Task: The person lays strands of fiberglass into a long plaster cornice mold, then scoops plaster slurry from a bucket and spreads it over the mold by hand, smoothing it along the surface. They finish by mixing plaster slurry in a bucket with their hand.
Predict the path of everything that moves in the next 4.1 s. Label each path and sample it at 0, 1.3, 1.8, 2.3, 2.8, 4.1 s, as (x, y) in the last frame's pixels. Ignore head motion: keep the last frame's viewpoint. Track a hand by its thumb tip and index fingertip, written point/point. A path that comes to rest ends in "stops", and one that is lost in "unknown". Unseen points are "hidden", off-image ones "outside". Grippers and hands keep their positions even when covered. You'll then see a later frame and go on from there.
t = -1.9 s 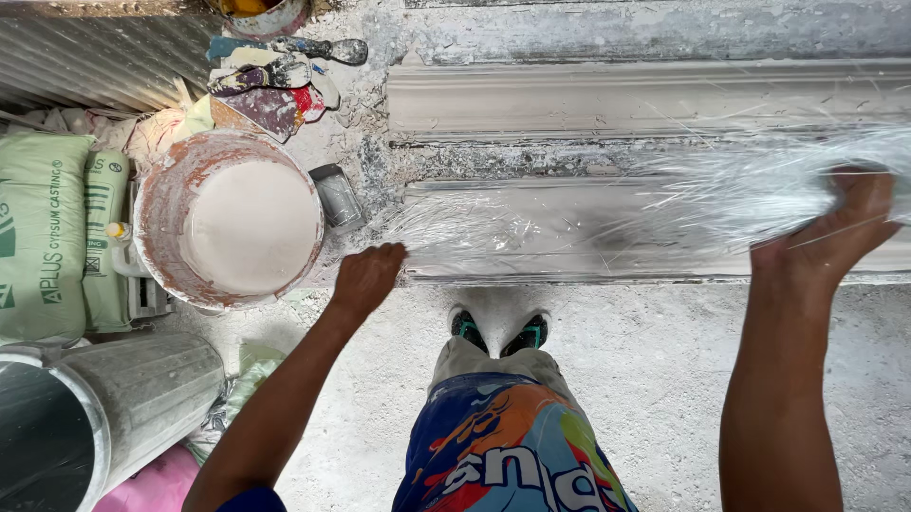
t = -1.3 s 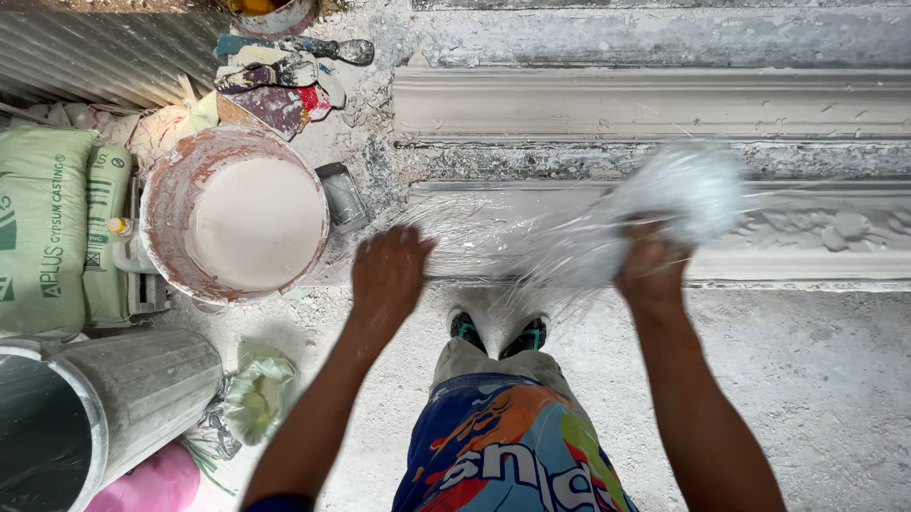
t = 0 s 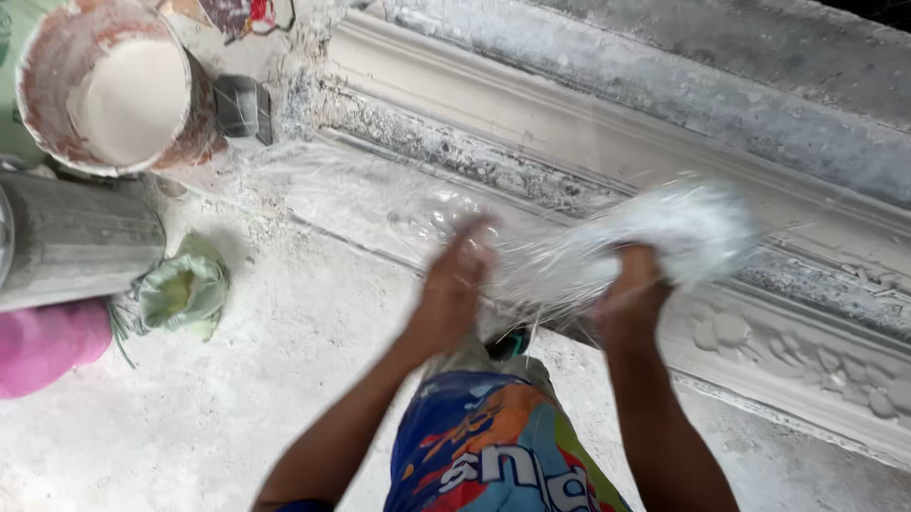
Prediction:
bundle of white fiberglass strands: (648, 235) (729, 308) (698, 334) (745, 334) (814, 352) outside
left hand: (469, 260)/(472, 233) (521, 302)/(528, 298) (552, 323)/(552, 325) (630, 365)/(635, 349) (692, 376)/(690, 359) (722, 377)/(725, 373)
right hand: (640, 238)/(639, 245) (738, 311)/(719, 297) (713, 342)/(694, 321) (712, 336)/(707, 324) (805, 353)/(780, 338) outside

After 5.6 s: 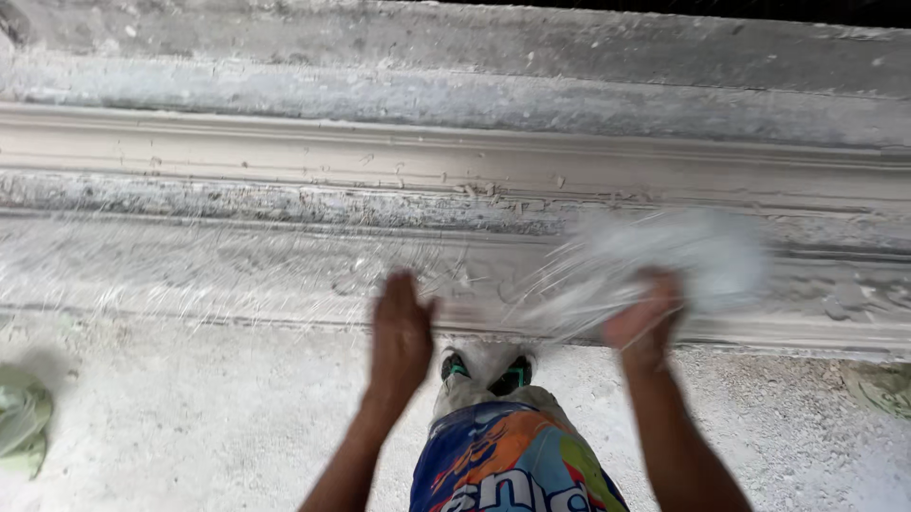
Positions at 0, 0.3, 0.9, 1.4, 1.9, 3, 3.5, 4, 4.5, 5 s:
bundle of white fiberglass strands: (655, 263) (653, 265) (613, 273) (845, 217) (871, 210) (816, 201) (740, 233) (854, 246) outside outside
left hand: (437, 309)/(421, 284) (481, 322)/(485, 317) (508, 330)/(507, 326) (542, 310)/(549, 306) (450, 293)/(445, 299) (408, 272)/(407, 278) (583, 319)/(574, 297) (507, 288)/(493, 285) (536, 307)/(523, 292) (583, 317)/(584, 314)
right hand: (661, 271)/(640, 257) (677, 281)/(645, 268) (627, 271)/(609, 260) (884, 188)/(856, 167) outside outside/(880, 139) (777, 232)/(744, 210) outside/(896, 190) outside outside

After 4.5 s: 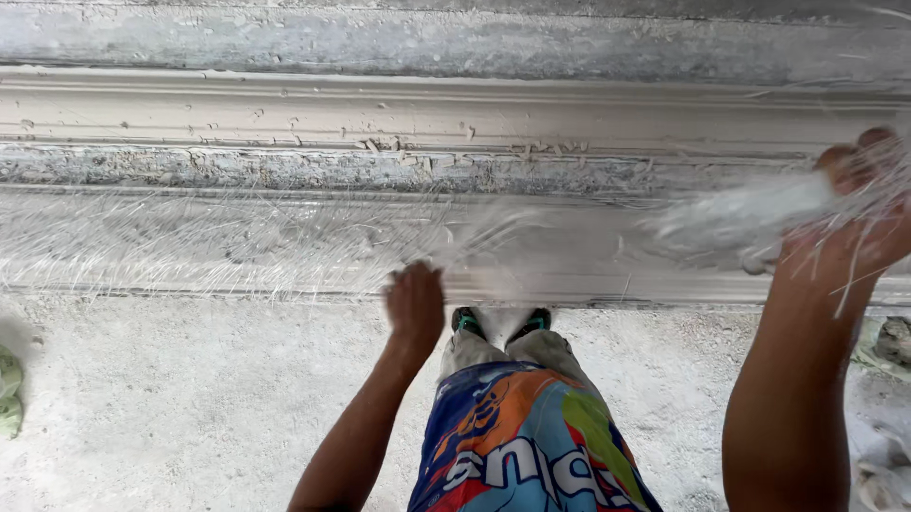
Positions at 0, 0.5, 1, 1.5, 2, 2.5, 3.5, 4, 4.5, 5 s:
bundle of white fiberglass strands: (811, 199) (833, 211) (867, 193) (889, 197) outside outside outside outside outside outside
left hand: (438, 270)/(428, 254) (491, 278)/(494, 275) (617, 290)/(618, 290) (490, 271)/(468, 265) (596, 271)/(594, 269) (621, 288)/(617, 287) (810, 316)/(803, 299) (801, 294)/(774, 275) (781, 294)/(754, 269) (876, 295)/(838, 263)
right hand: outside/(897, 126) outside/(895, 159) (867, 201)/(840, 176) outside/(888, 176) outside outside outside outside outside outside

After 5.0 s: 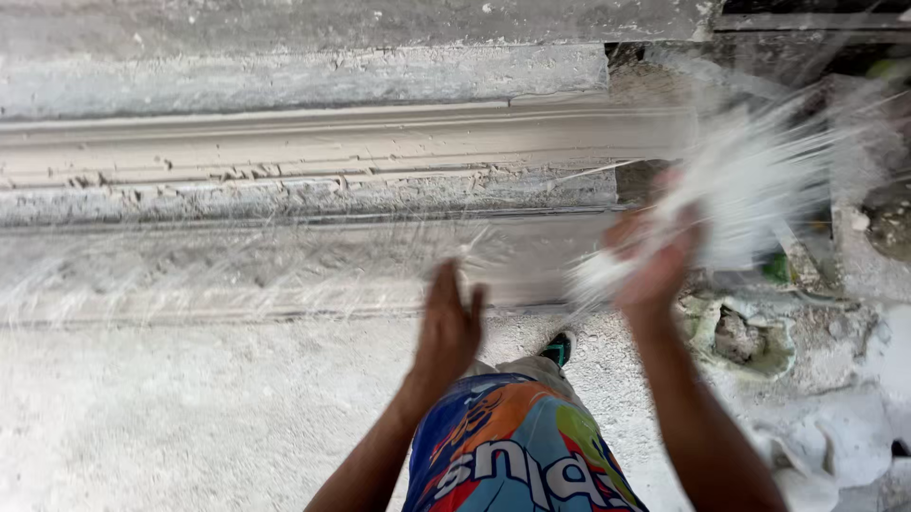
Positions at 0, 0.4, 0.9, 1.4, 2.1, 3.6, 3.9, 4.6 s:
bundle of white fiberglass strands: (705, 199) (864, 136) (900, 149) (885, 178) outside (858, 268) outside outside
left hand: (483, 293)/(457, 265) (474, 281)/(465, 261) (530, 272)/(533, 274) (599, 273)/(594, 284) (645, 269)/(634, 276) (725, 281)/(714, 260) (623, 279)/(610, 282) (589, 265)/(584, 259)
right hand: (686, 207)/(645, 208) (879, 136)/(839, 125) outside/(908, 132) (835, 187)/(812, 179) outside (843, 259)/(824, 238) outside outside

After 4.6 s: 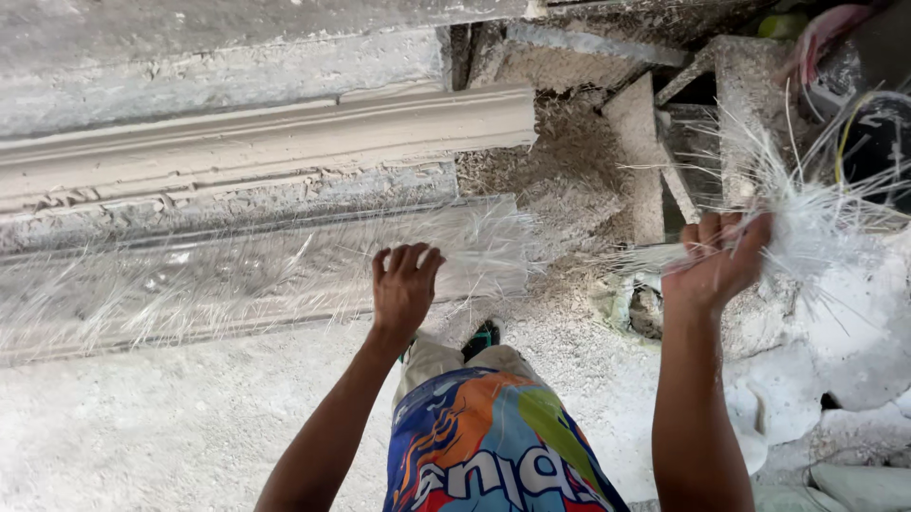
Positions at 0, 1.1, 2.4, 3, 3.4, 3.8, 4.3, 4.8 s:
bundle of white fiberglass strands: (776, 232) (514, 171) (141, 191) (29, 195) outside outside outside outside
left hand: (439, 263)/(435, 256) (246, 289)/(249, 293) (40, 307)/(38, 298) outside outside outside outside outside
right hand: (769, 211)/(744, 233) (551, 151)/(513, 179) (129, 181)/(137, 161) outside/(3, 134) outside outside outside outside

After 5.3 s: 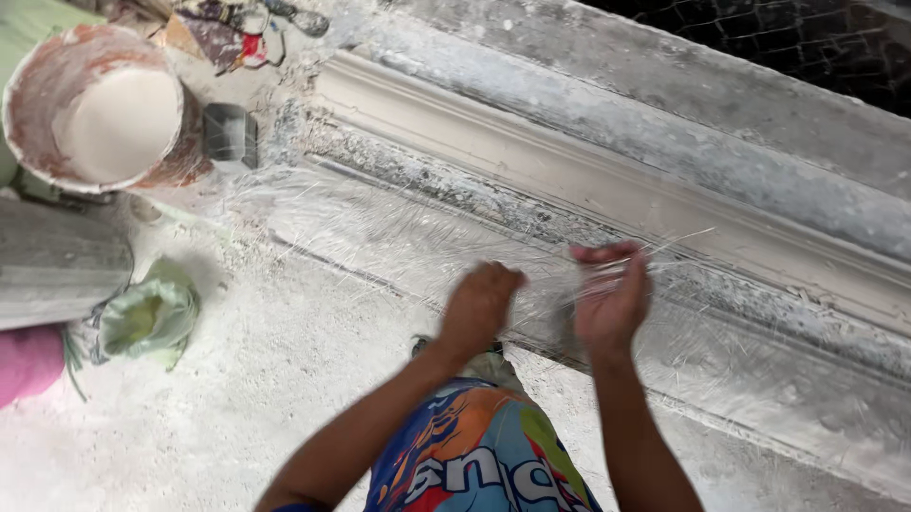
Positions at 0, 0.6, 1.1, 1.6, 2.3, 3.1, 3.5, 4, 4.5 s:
bundle of white fiberglass strands: (619, 263) (508, 246) hidden hidden hidden hidden hidden hidden hidden
gray plastic scoop: (229, 134) (229, 134) (229, 134) (257, 128) (181, 5) (384, 77) (259, 130) (100, 102) (188, 132)
left hand: (503, 289)/(515, 281) (444, 269)/(456, 261) (293, 228)/(282, 206) (242, 241)/(237, 224) (214, 99)/(164, 49) (322, 216)/(324, 190) (261, 158)/(253, 120) (151, 126)/(113, 83) (206, 137)/(187, 129)
right hand: (642, 260)/(619, 258) (538, 231)/(515, 227) (417, 245)/(413, 231) (279, 114)/(280, 105) (294, 13)/(302, 22) (459, 98)/(462, 107) (358, 144)/(363, 154) (330, 177)/(334, 169) (358, 200)/(361, 197)

